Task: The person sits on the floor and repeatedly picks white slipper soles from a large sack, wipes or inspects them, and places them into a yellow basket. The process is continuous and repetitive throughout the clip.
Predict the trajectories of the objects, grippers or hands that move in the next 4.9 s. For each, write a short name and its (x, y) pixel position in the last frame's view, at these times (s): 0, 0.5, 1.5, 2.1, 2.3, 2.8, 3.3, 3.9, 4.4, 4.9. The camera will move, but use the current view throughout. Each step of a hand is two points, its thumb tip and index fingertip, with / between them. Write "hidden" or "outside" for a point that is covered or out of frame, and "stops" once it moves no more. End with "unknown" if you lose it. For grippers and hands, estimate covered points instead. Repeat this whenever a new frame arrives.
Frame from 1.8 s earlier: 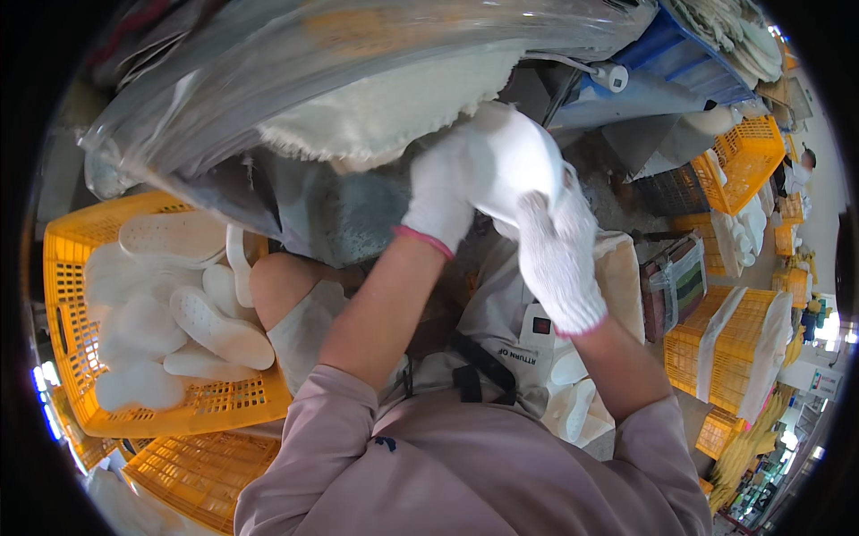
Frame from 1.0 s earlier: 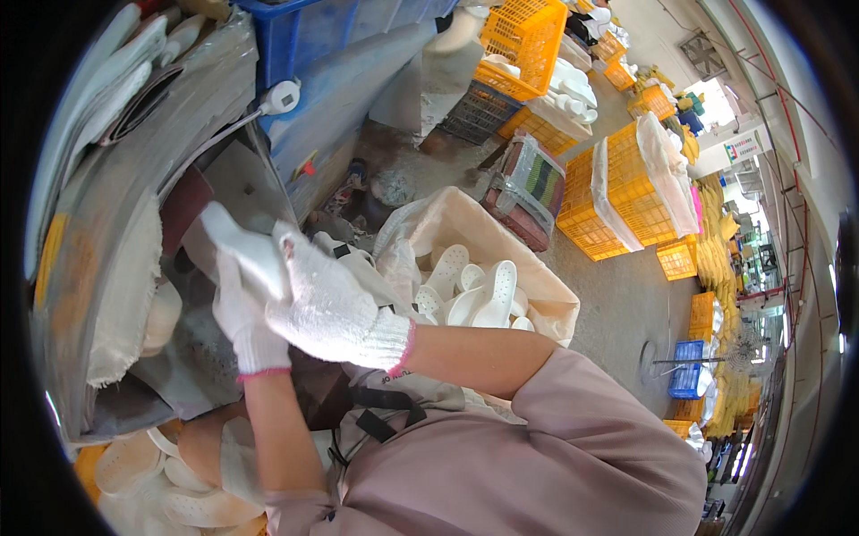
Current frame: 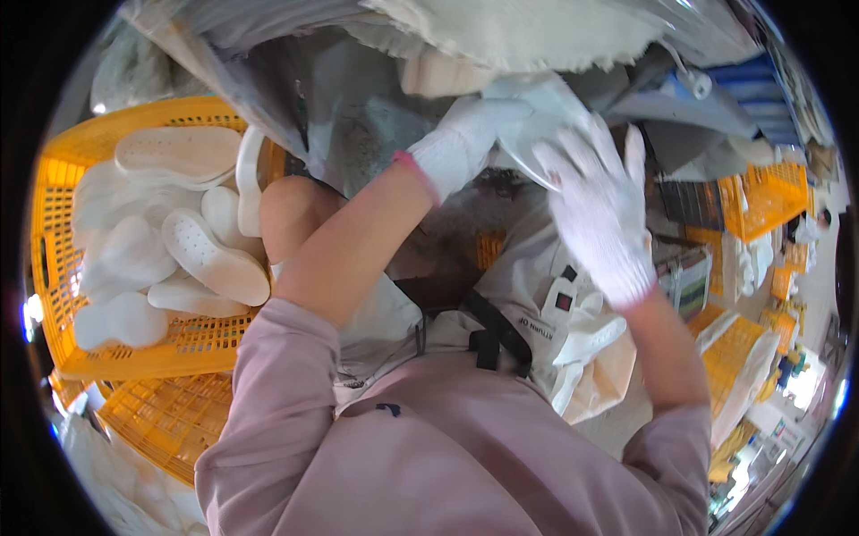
white slipper sole: (540, 123) (460, 142) (462, 166) (443, 129) (452, 117) (465, 208) (462, 123) (491, 195) hidden hidden
white slipper sole: (250, 181) (250, 181) (250, 181) (250, 181) (250, 181) (250, 181) (250, 181) (250, 181) (219, 207) (561, 205)
left hand: (518, 98)/(524, 103) (421, 97)/(458, 96) (413, 95)/(472, 105) (422, 97)/(445, 96) (442, 110)/(438, 88) (418, 85)/(466, 91) (403, 69)/(466, 66) (422, 101)/(454, 92) (210, 192)/(196, 164) (497, 168)/(485, 155)
right hand: (557, 187)/(548, 142) (453, 167)/(463, 161) (455, 238)/(474, 200) (429, 178)/(459, 144) (418, 146)/(441, 125) (430, 162)/(437, 136) (450, 171)/(459, 154) (533, 236)/(525, 206) (596, 307)/(600, 296) (603, 283)/(606, 262)

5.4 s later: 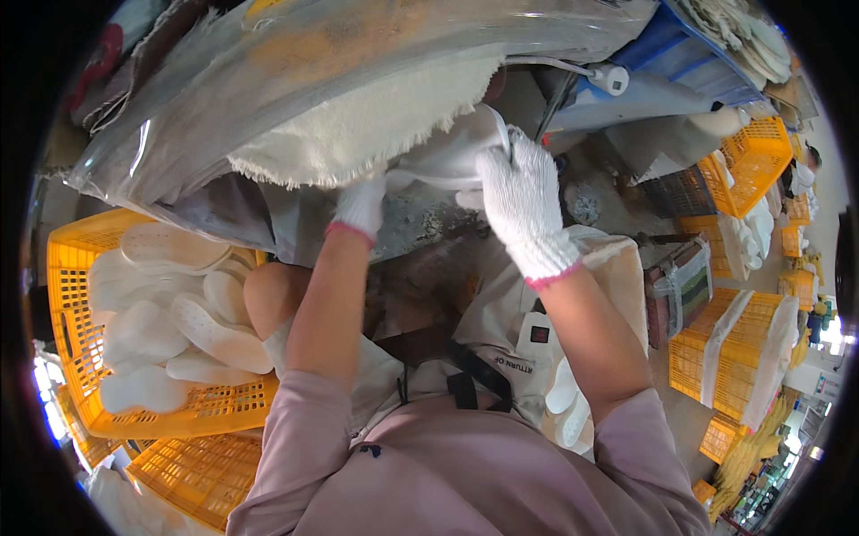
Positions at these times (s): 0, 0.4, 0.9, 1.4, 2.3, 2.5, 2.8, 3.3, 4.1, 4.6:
white slipper sole: (443, 154) (473, 214) (405, 191) (457, 173) (430, 270) (405, 236) (408, 238) (386, 208) (412, 275) (398, 200)
left hand: (395, 153)/(396, 153) (451, 168)/(448, 164) (392, 196)/(374, 183) (422, 173)/(458, 170) (378, 154)/(424, 152) (360, 151)/(408, 142) (359, 163)/(403, 150) (360, 162)/(396, 162) (369, 164)/(413, 167) (357, 147)/(408, 129)
right hand: (468, 190)/(485, 163) (471, 200)/(483, 168) (475, 131)/(481, 137) (473, 258)/(450, 230) (385, 270)/(393, 224) (361, 252)/(368, 237) (392, 292)/(405, 263) (367, 245)/(391, 208) (367, 265)/(372, 216) (398, 254)/(405, 242)

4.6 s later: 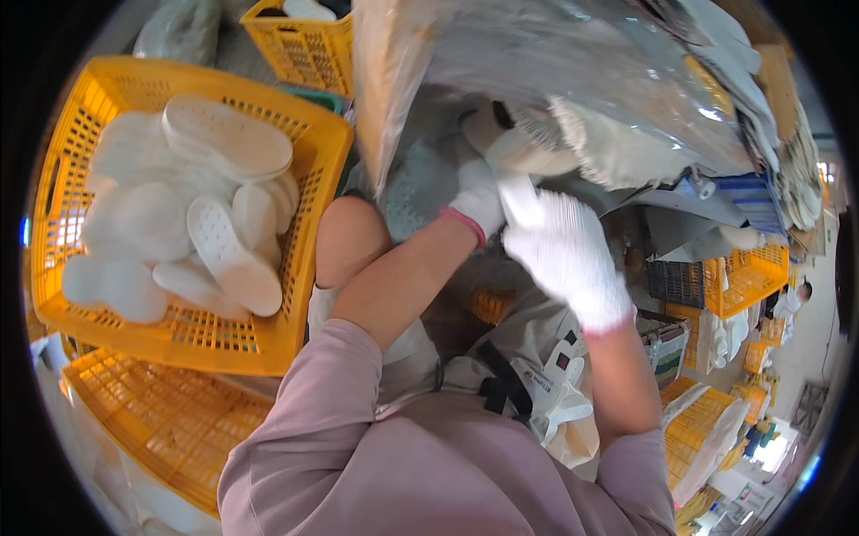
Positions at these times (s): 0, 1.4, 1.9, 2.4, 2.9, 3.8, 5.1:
white slipper sole: (234, 256) (545, 285) (542, 179) (544, 242) (524, 164) (502, 218) (507, 261)
left hand: (485, 135)/(527, 142) (510, 247)/(512, 234) (514, 148)/(507, 153) (567, 204)/(555, 194) (508, 159)/(488, 155) (480, 137)/(528, 151) (486, 134)/(533, 162)
right hand: (511, 248)/(520, 240) (581, 333)/(595, 305) (593, 204)/(594, 200) (583, 228)/(592, 202) (595, 185)/(595, 182) (513, 247)/(518, 220) (496, 229)/(488, 218)

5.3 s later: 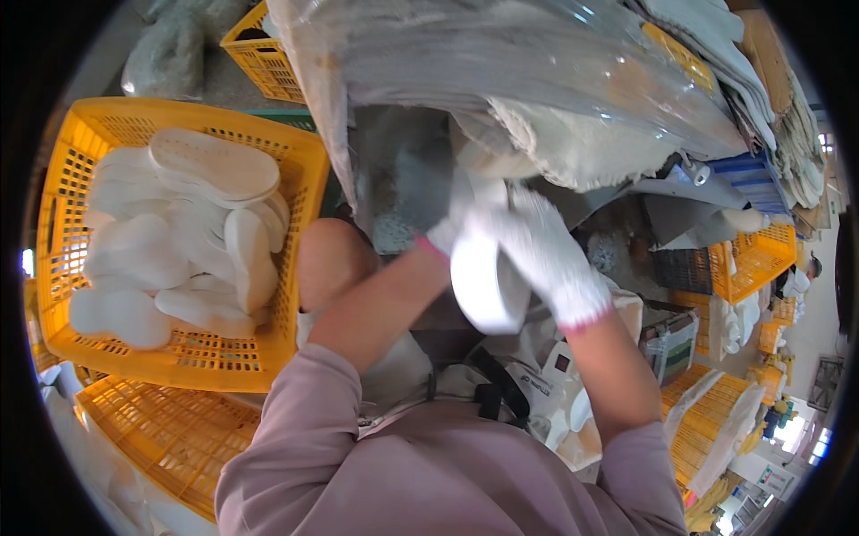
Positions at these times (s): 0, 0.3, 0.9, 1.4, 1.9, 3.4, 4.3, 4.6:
white slipper sole: (489, 261) (486, 264) (485, 205) (491, 189) (495, 284) (592, 277) hidden hidden
white slipper sole: (215, 163) (215, 163) (215, 163) (215, 163) (215, 163) (215, 163) (318, 290) (254, 282)
white slipper sole: hidden hidden hidden hidden hidden hidden (270, 315) (246, 365)
left hand: (457, 142)/(504, 167) (445, 167)/(500, 195) (445, 154)/(495, 154) (466, 174)/(481, 169) (450, 152)/(496, 160) (507, 244)/(503, 223) (245, 340)/(252, 312) (284, 295)/(284, 277)
right hand: (469, 231)/(466, 214) (468, 294)/(485, 261) (477, 221)/(502, 198) (467, 207)/(495, 194) (470, 246)/(480, 201) (592, 349)/(597, 331) (333, 427)/(316, 308) (356, 378)/(344, 296)

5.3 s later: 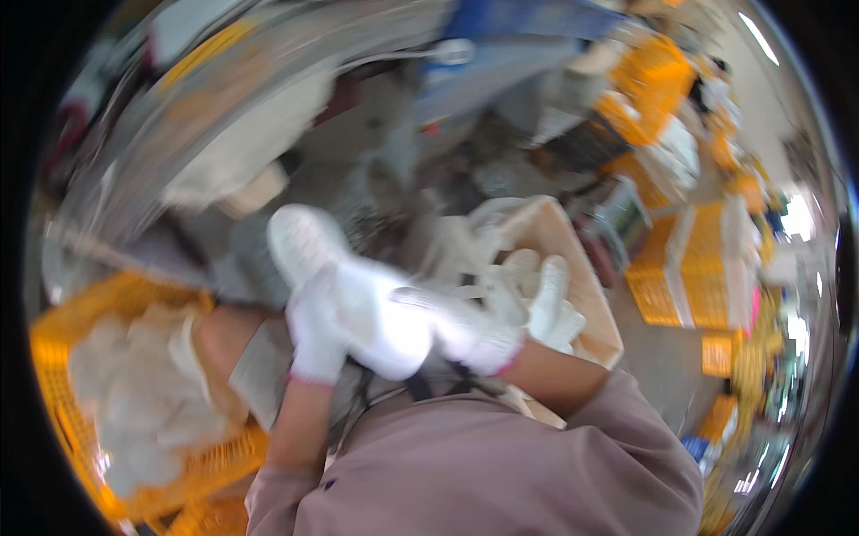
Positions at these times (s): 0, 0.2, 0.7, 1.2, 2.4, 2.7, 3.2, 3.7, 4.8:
white slipper sole: (352, 291) (415, 224) (335, 193) (400, 193) (361, 195) (321, 205) (331, 209) (322, 200) (337, 211)
left hand: (326, 274)/(338, 262) (366, 204)/(368, 197) (289, 221)/(267, 234) (352, 156)/(352, 161) (309, 186)/(341, 172) (261, 196)/(296, 177) (286, 198)/(313, 187) (314, 200)/(322, 193) (282, 192)/(312, 169)
right hand: (404, 305)/(389, 301) (448, 282)/(454, 246) (358, 185)/(363, 160) (370, 203)/(377, 169) (393, 242)/(366, 226) (300, 250)/(301, 243) (307, 254)/(306, 234) (274, 233)/(288, 216) (306, 246)/(305, 214)

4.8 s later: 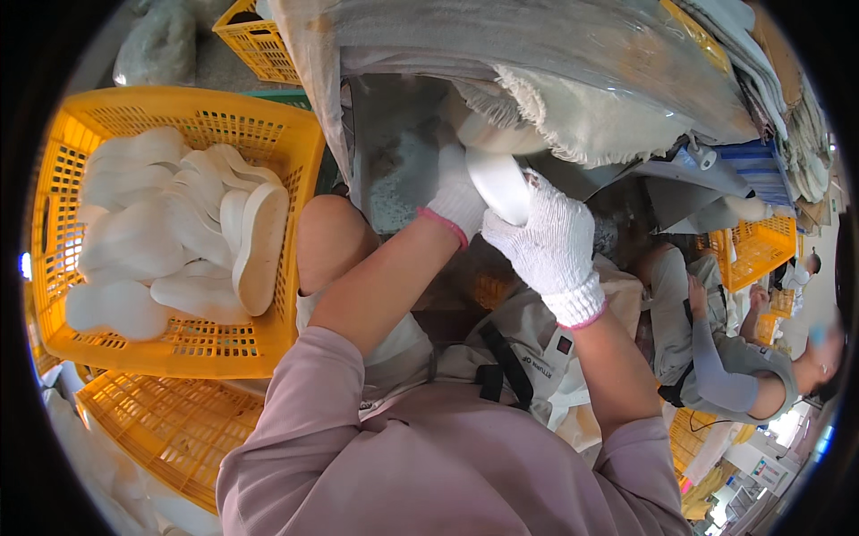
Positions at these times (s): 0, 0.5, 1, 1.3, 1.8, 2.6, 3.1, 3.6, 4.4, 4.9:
white slipper sole: (498, 184) (491, 166) (502, 249) (503, 177) (491, 163) (532, 248) hidden hidden hidden hidden
white slipper sole: (260, 249) (260, 249) (260, 249) (260, 249) (260, 249) (260, 249) (218, 261) (571, 254) (551, 224) (552, 145)
left hand: (461, 130)/(502, 131) (453, 140)/(479, 141) (446, 139)/(489, 142) (443, 116)/(489, 117) (466, 118)/(488, 129) (474, 195)/(489, 208) (251, 239)/(249, 207) (542, 215)/(543, 209) (556, 183)/(541, 169) (516, 124)/(513, 128)
right hand: (487, 210)/(506, 181) (464, 183)/(483, 167) (484, 252)/(486, 215) (499, 229)/(510, 220) (474, 203)/(477, 189) (570, 305)/(568, 277) (565, 353)/(576, 333) (597, 324)/(606, 299) (572, 206)/(582, 183) (585, 160)/(593, 153)

